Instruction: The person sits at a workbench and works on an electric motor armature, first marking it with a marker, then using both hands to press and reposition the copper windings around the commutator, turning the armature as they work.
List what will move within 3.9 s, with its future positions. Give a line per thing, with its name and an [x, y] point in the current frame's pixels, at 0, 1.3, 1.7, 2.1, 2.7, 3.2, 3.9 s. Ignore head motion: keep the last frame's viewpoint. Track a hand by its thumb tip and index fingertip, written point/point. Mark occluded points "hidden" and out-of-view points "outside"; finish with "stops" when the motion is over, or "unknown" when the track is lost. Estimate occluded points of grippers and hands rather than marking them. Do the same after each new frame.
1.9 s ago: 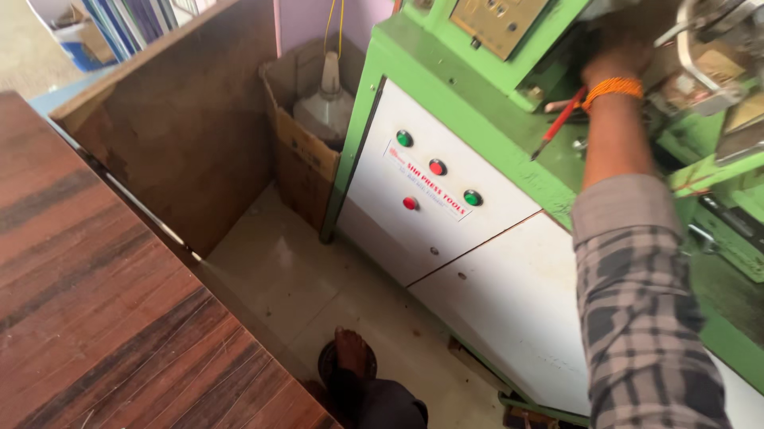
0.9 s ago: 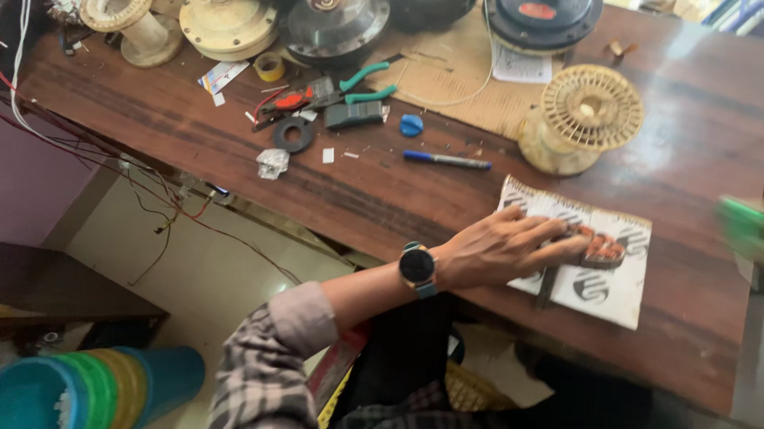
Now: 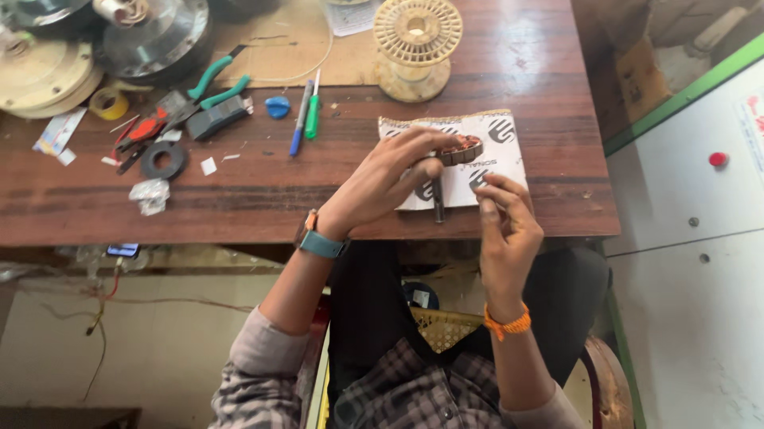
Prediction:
left hand: [442, 171]/[453, 129] [448, 172]/[454, 134] [449, 138]/[419, 82] [438, 147]/[411, 82] [463, 167]/[460, 121] [440, 172]/[455, 138] [433, 139]/[408, 117]
right hand: [487, 195]/[479, 185] [479, 128]/[464, 131] [463, 126]/[449, 121] [465, 166]/[467, 150] [469, 188]/[465, 185] [469, 147]/[474, 144] [448, 125]/[455, 121]

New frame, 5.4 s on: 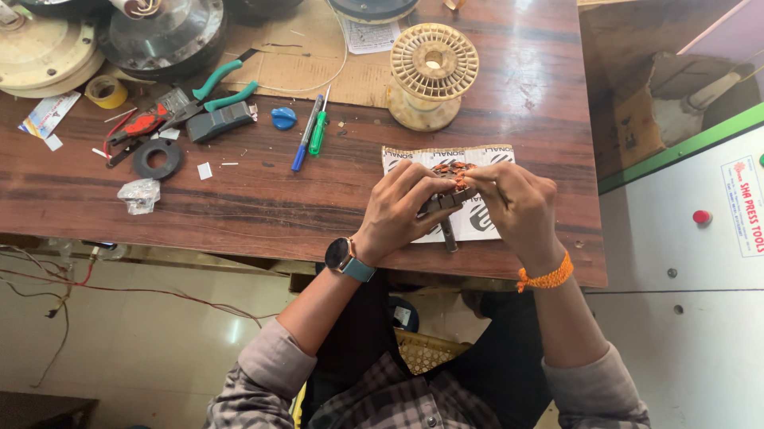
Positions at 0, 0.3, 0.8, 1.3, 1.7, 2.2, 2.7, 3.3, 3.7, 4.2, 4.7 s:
left hand: [456, 209]/[449, 182] [445, 187]/[420, 132] [439, 189]/[416, 131] [468, 208]/[455, 165] [444, 207]/[455, 178] [453, 210]/[454, 168] [447, 176]/[422, 114] [431, 188]/[418, 132] [453, 204]/[454, 174] [454, 203]/[455, 171] [445, 184]/[425, 147]
right hand: [469, 176]/[472, 171] [451, 169]/[467, 167] [443, 214]/[452, 212] [479, 220]/[482, 222] [490, 201]/[496, 197] [466, 167]/[471, 160] [442, 154]/[452, 146] [438, 223]/[443, 233] [493, 217]/[496, 220] [469, 148]/[477, 147] [452, 160]/[460, 158]

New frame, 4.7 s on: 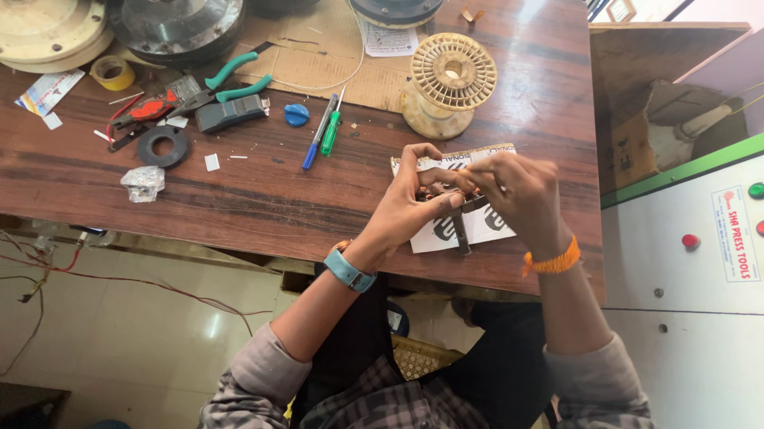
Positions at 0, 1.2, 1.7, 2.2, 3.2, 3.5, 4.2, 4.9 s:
left hand: [457, 195]/[438, 157] [454, 211]/[467, 187] [454, 213]/[468, 187] [455, 214]/[445, 154] [452, 208]/[445, 166] [461, 215]/[465, 187] [462, 195]/[437, 133] [437, 197]/[421, 149]
right hand: [466, 172]/[473, 171] [501, 216]/[507, 215] [497, 194]/[502, 190] [466, 170]/[476, 165] [446, 232]/[449, 239] [496, 230]/[501, 230] [467, 165]/[477, 162] [444, 228]/[449, 237]

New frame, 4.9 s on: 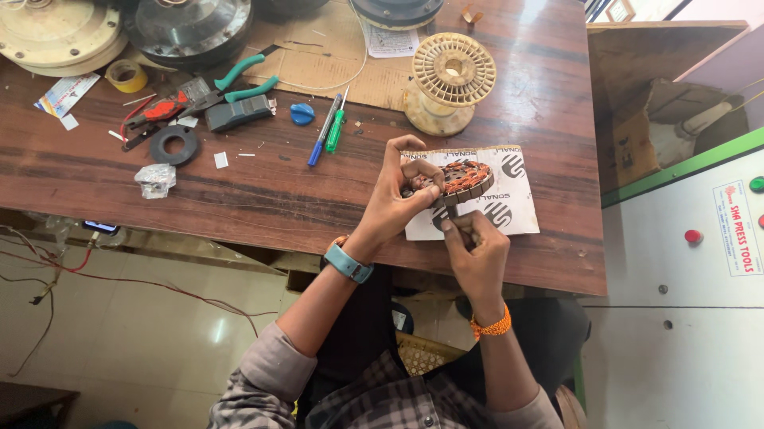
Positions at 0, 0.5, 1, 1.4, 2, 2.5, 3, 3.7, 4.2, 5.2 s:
copper-wound motor armature: [452, 184] [468, 186] [464, 183] [465, 183] [463, 182] [466, 184] [466, 183] [459, 183] [459, 185] [452, 191]
left hand: [439, 191]/[424, 144] [469, 203]/[470, 177] [468, 203]/[463, 178] [463, 207]/[460, 182] [460, 207]/[458, 181] [471, 207]/[460, 180] [461, 204]/[463, 178] [464, 188]/[435, 123] [443, 196]/[432, 154] [452, 208]/[468, 177]
right hand: [447, 222]/[452, 231] [503, 206]/[508, 202] [491, 171]/[490, 163] [503, 198]/[503, 191] [492, 185]/[495, 176] [503, 241]/[503, 238] [499, 168]/[505, 163] [468, 174]/[479, 170] [464, 219]/[467, 227] [489, 185]/[495, 179]

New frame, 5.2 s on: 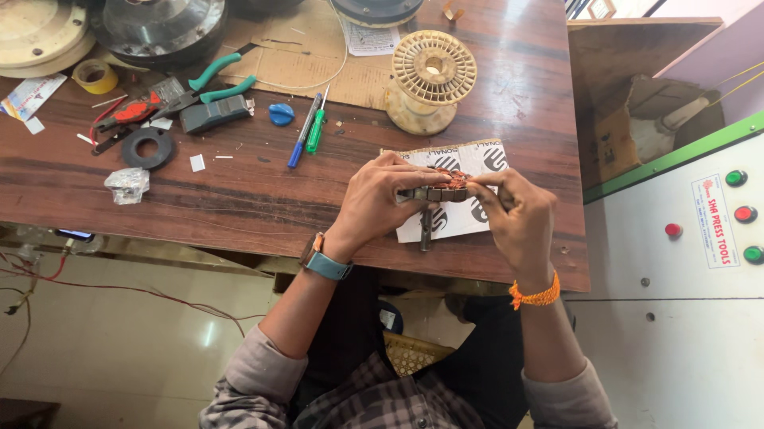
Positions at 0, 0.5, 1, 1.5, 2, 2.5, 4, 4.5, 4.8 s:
copper-wound motor armature: [434, 191] [433, 189] [436, 185] [436, 187] [450, 191] [450, 191] [445, 187] [454, 191] [452, 194]
left hand: [435, 208]/[450, 176] [438, 175]/[421, 130] [423, 186]/[409, 141] [422, 190]/[413, 147] [449, 209]/[455, 180] [452, 209]/[457, 181] [434, 197]/[426, 160] [453, 208]/[460, 182] [451, 211]/[459, 185]
right hand: [471, 184]/[477, 178] [442, 164]/[458, 157] [430, 208]/[442, 203] [424, 226]/[427, 233] [492, 212]/[495, 214] [477, 176]/[484, 170] [444, 227]/[446, 236] [501, 212]/[503, 211] [482, 179]/[489, 173]

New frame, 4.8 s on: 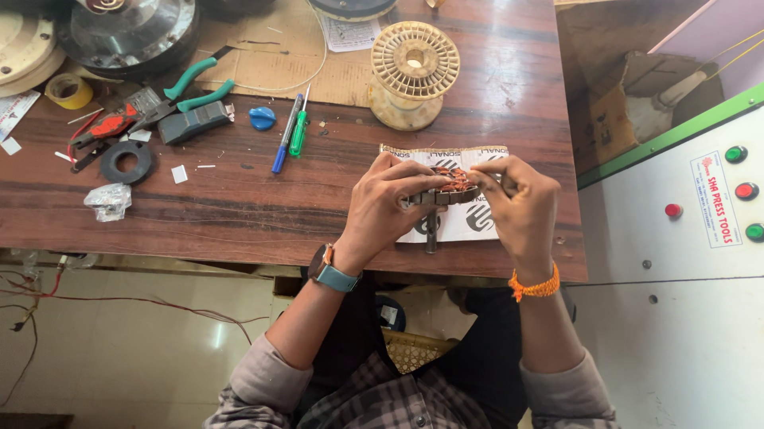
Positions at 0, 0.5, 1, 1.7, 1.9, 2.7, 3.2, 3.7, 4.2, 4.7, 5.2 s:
left hand: [441, 207]/[448, 180] [437, 178]/[419, 141] [424, 186]/[405, 147] [443, 215]/[439, 169] [447, 210]/[452, 177] [442, 184]/[417, 139] [429, 184]/[409, 133] [444, 213]/[436, 167] [442, 207]/[447, 177] [437, 179]/[405, 122] [421, 193]/[404, 138]
right hand: [471, 172]/[478, 166] [444, 158]/[459, 155] [438, 211]/[443, 217] [441, 244]/[432, 252] [469, 241]/[465, 239] [445, 151]/[454, 148] [434, 198]/[442, 199] [451, 227]/[455, 232] [475, 186]/[483, 181] [443, 161]/[459, 156] [426, 215]/[433, 217]

